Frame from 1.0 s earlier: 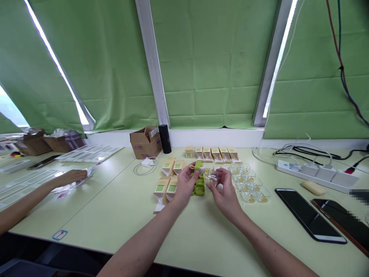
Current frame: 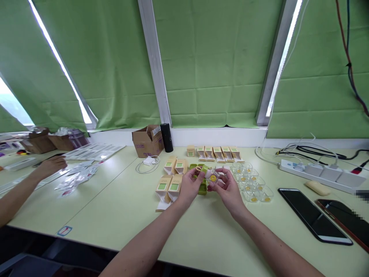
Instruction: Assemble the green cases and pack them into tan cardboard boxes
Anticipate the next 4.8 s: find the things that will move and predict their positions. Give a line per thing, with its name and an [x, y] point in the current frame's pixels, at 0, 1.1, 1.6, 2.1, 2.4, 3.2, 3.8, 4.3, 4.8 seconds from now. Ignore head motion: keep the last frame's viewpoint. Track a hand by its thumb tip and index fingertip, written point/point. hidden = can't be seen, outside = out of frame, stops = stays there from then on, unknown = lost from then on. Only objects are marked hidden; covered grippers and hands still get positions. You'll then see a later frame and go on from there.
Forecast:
green case lid with white insert: [205, 171] [206, 174] [207, 174] [212, 172] [213, 171] [213, 171] [213, 171] [213, 170] [217, 170]
clear plastic case body: [212, 177] [211, 178] [212, 178] [215, 178] [216, 176] [213, 176] [213, 175] [213, 175] [220, 176]
left hand: [206, 171]/[205, 171] [208, 174]/[206, 170] [208, 174]/[207, 171] [212, 179]/[207, 168] [213, 184]/[209, 169] [211, 179]/[208, 167] [211, 179]/[209, 167] [211, 179]/[208, 168] [208, 176]/[205, 167]
right hand: [210, 181]/[217, 172] [209, 182]/[216, 173] [212, 181]/[216, 174] [214, 179]/[219, 167] [214, 178]/[218, 165] [215, 178]/[219, 166] [215, 177]/[218, 169] [215, 177]/[217, 168] [226, 171]/[219, 170]

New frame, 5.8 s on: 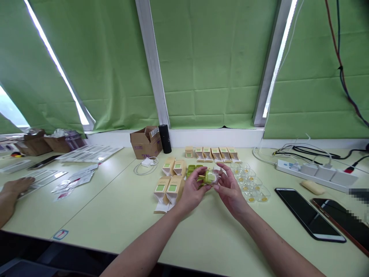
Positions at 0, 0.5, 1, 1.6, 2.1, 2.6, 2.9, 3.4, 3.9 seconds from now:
green case lid with white insert: [209, 176] [209, 179] [217, 196] stops
clear plastic case body: [212, 178] [209, 185] [217, 203] stops
tan cardboard box with green label: [198, 153] [198, 153] [198, 153] [198, 153] [198, 153] [200, 151] [199, 149] [211, 140] [230, 158]
left hand: [214, 186]/[207, 169] [212, 187]/[211, 174] [219, 206]/[220, 193] [209, 181]/[210, 173] [204, 164]/[203, 161] [205, 162]/[203, 157] [199, 153]/[201, 151] [203, 176]/[209, 161] [203, 200]/[215, 191]
right hand: [215, 185]/[219, 165] [234, 163]/[232, 155] unknown

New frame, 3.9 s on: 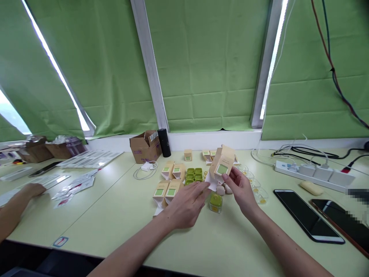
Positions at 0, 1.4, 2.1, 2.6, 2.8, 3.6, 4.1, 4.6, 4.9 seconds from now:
tan cardboard box with green label: [223, 162] [213, 178] [205, 174] stops
left hand: [201, 204]/[213, 195] [208, 188]/[201, 173] [205, 179]/[197, 169] [201, 180]/[199, 170] [200, 181]/[202, 170] [203, 183]/[201, 171] stops
right hand: [223, 173]/[221, 166] [214, 188]/[214, 173] [215, 183]/[219, 172] [216, 182]/[211, 175] stops

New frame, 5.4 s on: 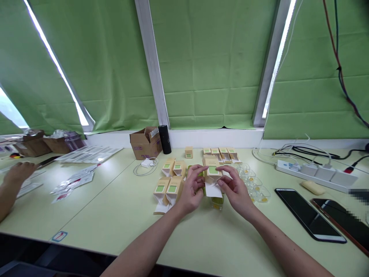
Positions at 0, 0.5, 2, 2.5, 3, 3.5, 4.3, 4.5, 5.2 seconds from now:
tan cardboard box with green label: [212, 170] [214, 169] [210, 169] [210, 168] [211, 169] [211, 169] [213, 163] [212, 161] [194, 165]
left hand: [208, 189]/[209, 169] [214, 192]/[209, 168] [207, 181]/[204, 168] [208, 181]/[206, 170] [208, 182]/[206, 171] [208, 182]/[207, 173] [207, 181]/[207, 167] [206, 180]/[204, 165] [198, 170]/[190, 162]
right hand: [219, 179]/[217, 171] [219, 178]/[218, 172] [217, 185]/[213, 174] [216, 185]/[213, 175] [217, 182]/[214, 174] [218, 181]/[214, 176] [216, 183]/[210, 177] [213, 190]/[208, 176] [216, 192]/[212, 179]

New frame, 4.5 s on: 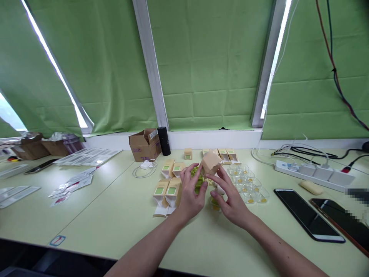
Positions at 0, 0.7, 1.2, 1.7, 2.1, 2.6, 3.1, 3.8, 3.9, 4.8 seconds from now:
green case lid with white insert: [214, 200] [214, 200] [217, 199] [221, 198] [223, 198] [223, 199] [234, 178] [221, 179] stops
clear plastic case body: [215, 207] [215, 207] [216, 206] [221, 206] [222, 206] [222, 206] [229, 182] [216, 184] [219, 182] [219, 181]
tan cardboard box with green label: [211, 162] [193, 166] [200, 178] [205, 198] [208, 199] [210, 198] [212, 201] stops
left hand: [205, 181]/[203, 166] [198, 172]/[189, 163] [197, 185]/[194, 170] [200, 205]/[199, 187] [198, 204]/[200, 193] [201, 197]/[208, 191] [206, 187]/[208, 184] [204, 186]/[209, 176] [203, 186]/[208, 176] [201, 190]/[208, 175]
right hand: [213, 191]/[207, 177] [215, 194]/[212, 181] [220, 205]/[215, 196] [225, 205]/[219, 195] [228, 205]/[222, 193] [226, 206]/[221, 195] [234, 184]/[234, 176] [222, 184]/[218, 175] [223, 183]/[219, 175] [224, 183]/[225, 177]

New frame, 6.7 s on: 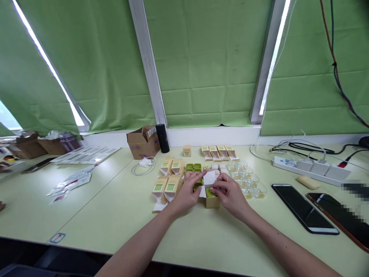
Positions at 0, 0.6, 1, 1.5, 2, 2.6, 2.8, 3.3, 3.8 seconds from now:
right hand: [212, 188]/[211, 192] [213, 188]/[210, 192] [221, 181]/[217, 180] [224, 187]/[220, 179] [220, 184]/[220, 179] [220, 185]/[221, 178] [221, 186]/[221, 179] [223, 189]/[221, 178] [219, 189]/[220, 179]

